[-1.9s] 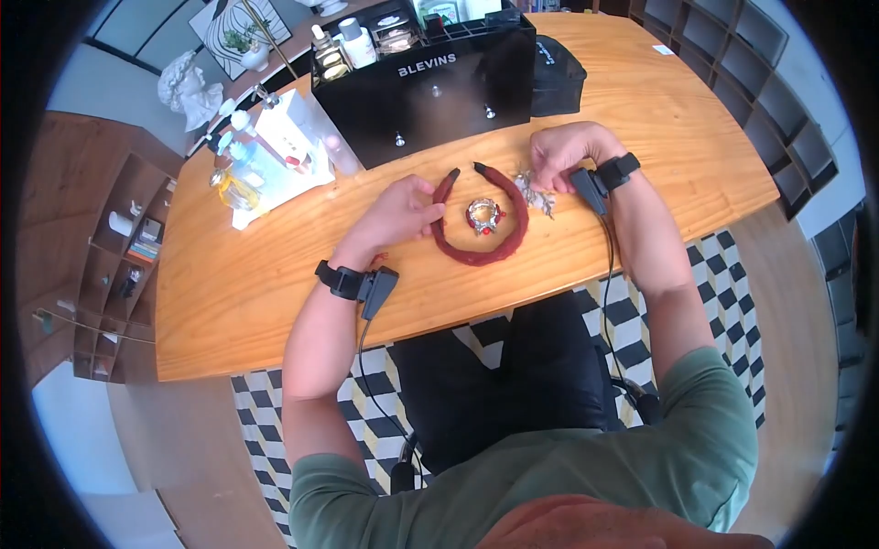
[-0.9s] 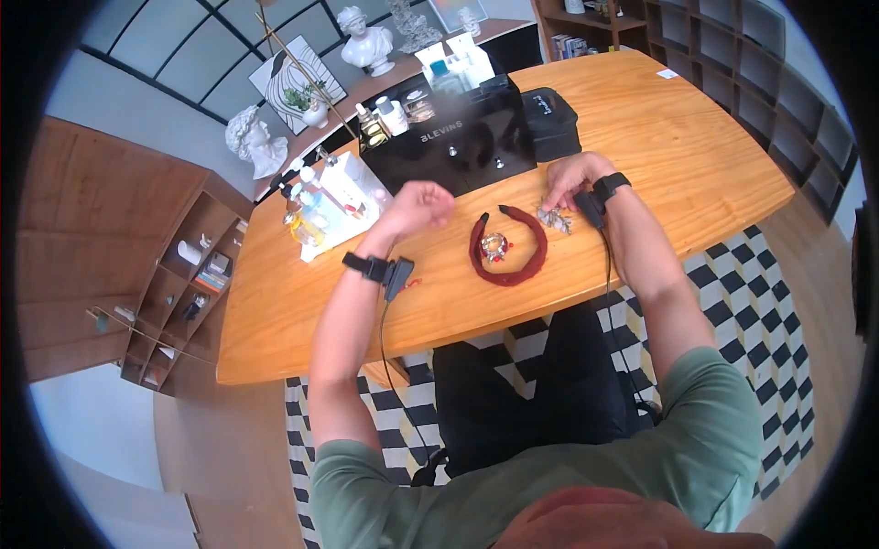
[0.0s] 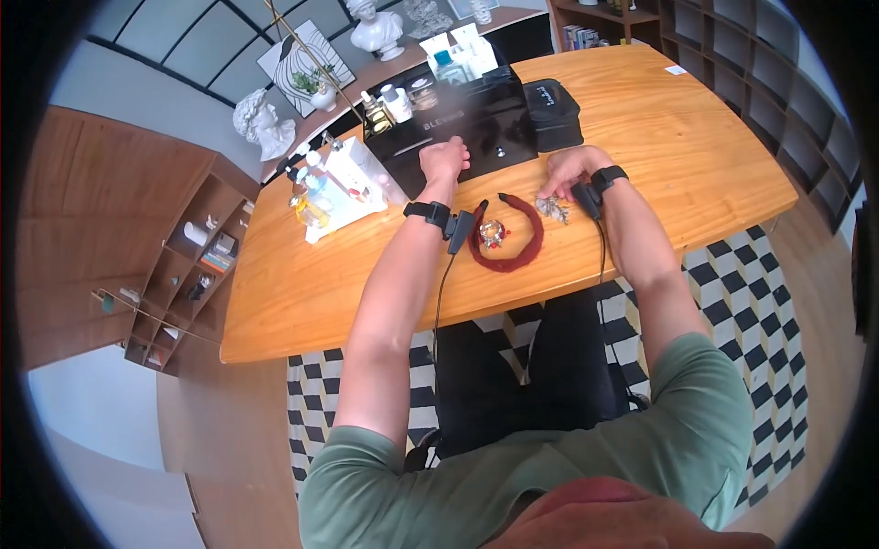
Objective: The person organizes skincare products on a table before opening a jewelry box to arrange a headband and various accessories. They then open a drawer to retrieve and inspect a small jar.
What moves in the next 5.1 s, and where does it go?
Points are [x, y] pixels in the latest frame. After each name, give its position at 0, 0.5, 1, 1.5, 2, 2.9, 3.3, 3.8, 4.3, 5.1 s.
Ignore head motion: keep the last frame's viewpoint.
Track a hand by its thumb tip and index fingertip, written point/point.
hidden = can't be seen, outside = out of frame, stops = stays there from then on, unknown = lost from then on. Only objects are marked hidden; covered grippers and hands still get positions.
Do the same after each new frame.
black jewelry box drawer: [457, 144] [462, 156] [465, 163] stops
slim silver hair clip: hidden [385, 269] [385, 269] [385, 269] [382, 267] [398, 182] [407, 143] [412, 146] stops
left hand: [459, 138]/[465, 149] [468, 177]/[476, 191] [472, 187]/[478, 208] [372, 274]/[373, 277] [377, 280]/[375, 285] [396, 160]/[391, 157] [393, 154]/[388, 152] [393, 152]/[392, 150] stops
right hand: [542, 199]/[562, 196] [542, 198]/[559, 195] [538, 195]/[557, 193] [535, 192]/[553, 189] stops

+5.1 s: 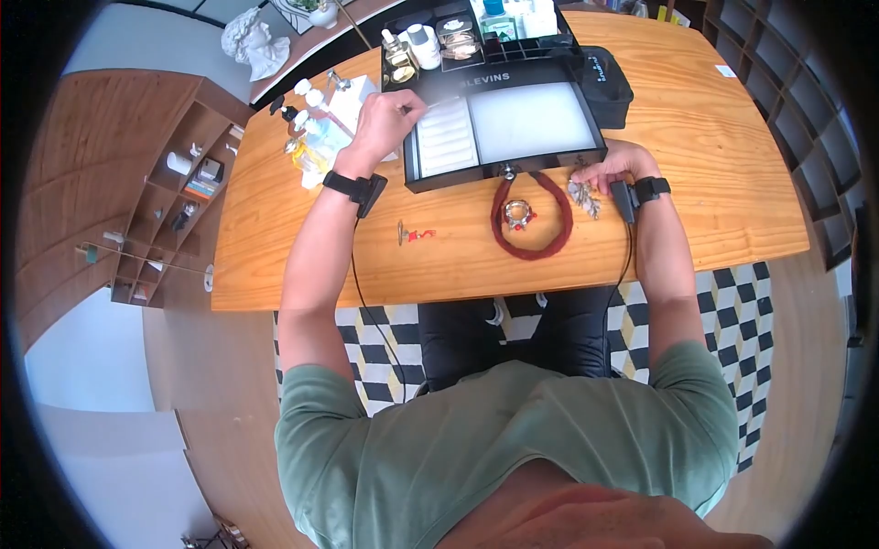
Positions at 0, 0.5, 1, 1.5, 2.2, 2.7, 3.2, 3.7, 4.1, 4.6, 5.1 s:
slim dark metal hair clip: [400, 232] [400, 232] [400, 232] [400, 232] [359, 207] [428, 104] [452, 118] [448, 118] [449, 108] [448, 96] [454, 115]
left hand: [422, 108]/[421, 105] [426, 113]/[423, 110] [420, 117]/[415, 113] [394, 218]/[386, 225] [373, 203]/[372, 205] [413, 108]/[413, 101] [443, 120]/[440, 114] [434, 122]/[437, 116] [435, 112]/[438, 108] [432, 102]/[437, 94] [438, 116]/[443, 111]

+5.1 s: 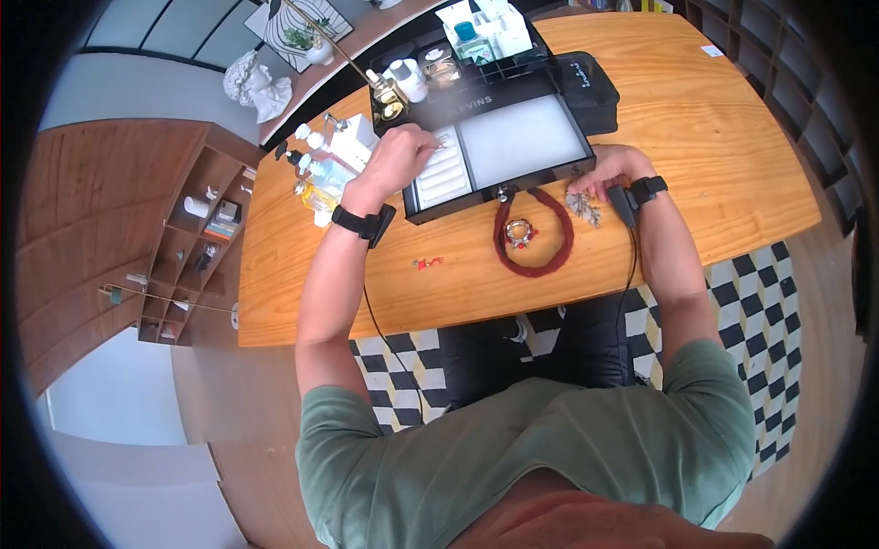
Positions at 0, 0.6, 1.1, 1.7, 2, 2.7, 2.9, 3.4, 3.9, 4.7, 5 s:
red hair clip: [429, 262] [429, 262] [429, 262] [429, 262] [429, 262] [429, 262] [427, 261] [365, 219] [417, 159] [437, 162] [436, 161]
left hand: [428, 148]/[433, 142] [431, 150]/[433, 145] [436, 148]/[443, 138] [431, 150]/[431, 140] [382, 216]/[381, 215] [417, 263]/[419, 261] [413, 263]/[417, 259] [363, 219]/[363, 213] [415, 159]/[420, 157] [432, 162]/[433, 165] [431, 158]/[434, 157]

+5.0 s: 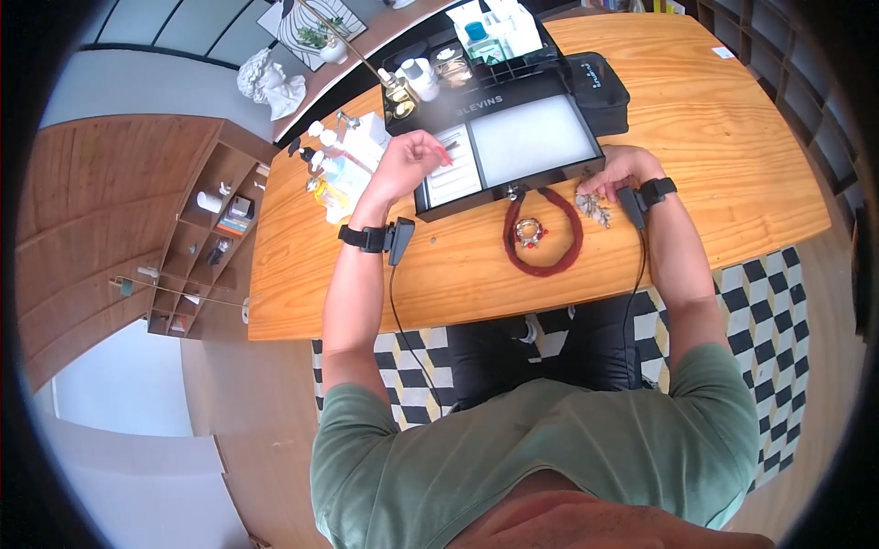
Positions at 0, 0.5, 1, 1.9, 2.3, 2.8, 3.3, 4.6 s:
left hand: [441, 156]/[444, 155] [451, 155]/[446, 153] [444, 165]/[441, 162] [446, 136]/[444, 137] [442, 156]/[439, 157] [436, 167]/[435, 167] [396, 172]/[396, 172] [416, 188]/[416, 187]

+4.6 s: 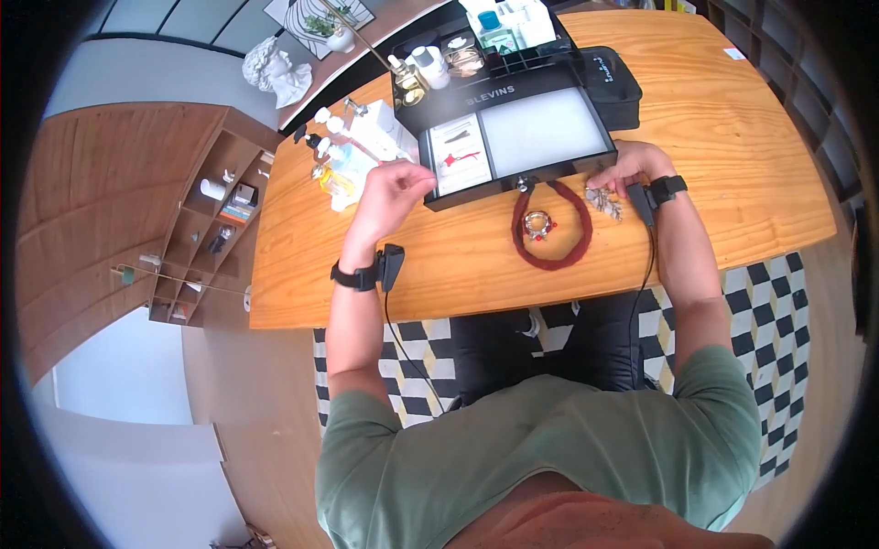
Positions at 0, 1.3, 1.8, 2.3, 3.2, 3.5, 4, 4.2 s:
left hand: [425, 177]/[424, 175] [470, 162]/[465, 162] [456, 149]/[468, 140] [454, 152]/[473, 141] [437, 156]/[441, 142] [377, 196]/[377, 196] [370, 189]/[371, 201] [380, 185]/[380, 196]

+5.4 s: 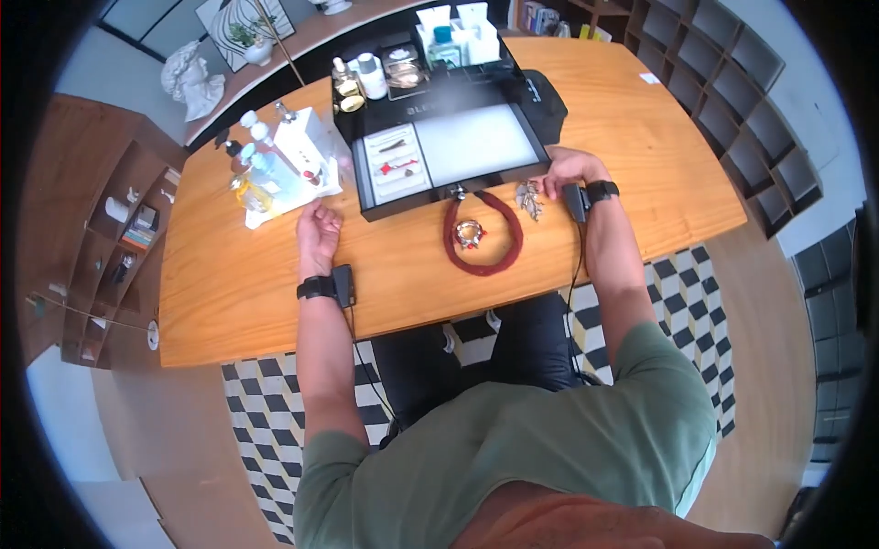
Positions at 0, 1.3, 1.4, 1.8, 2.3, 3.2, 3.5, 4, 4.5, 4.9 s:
red braided headband: [482, 233] [482, 233] [482, 233] [482, 233] [482, 233] [483, 257] [499, 214] [478, 149] [465, 141] [465, 140]
silver leaf-shaped hair ornament: [529, 198] [476, 126] [479, 125] [588, 166] [546, 208] [530, 218] stops
right hand: [530, 175]/[536, 174] [504, 101]/[509, 121] [508, 102]/[510, 120] [613, 160]/[606, 169] [567, 200]/[569, 214] [495, 307]/[491, 293] [514, 282]/[513, 264] [488, 178]/[482, 171] [480, 164]/[477, 163] [477, 167]/[477, 163]

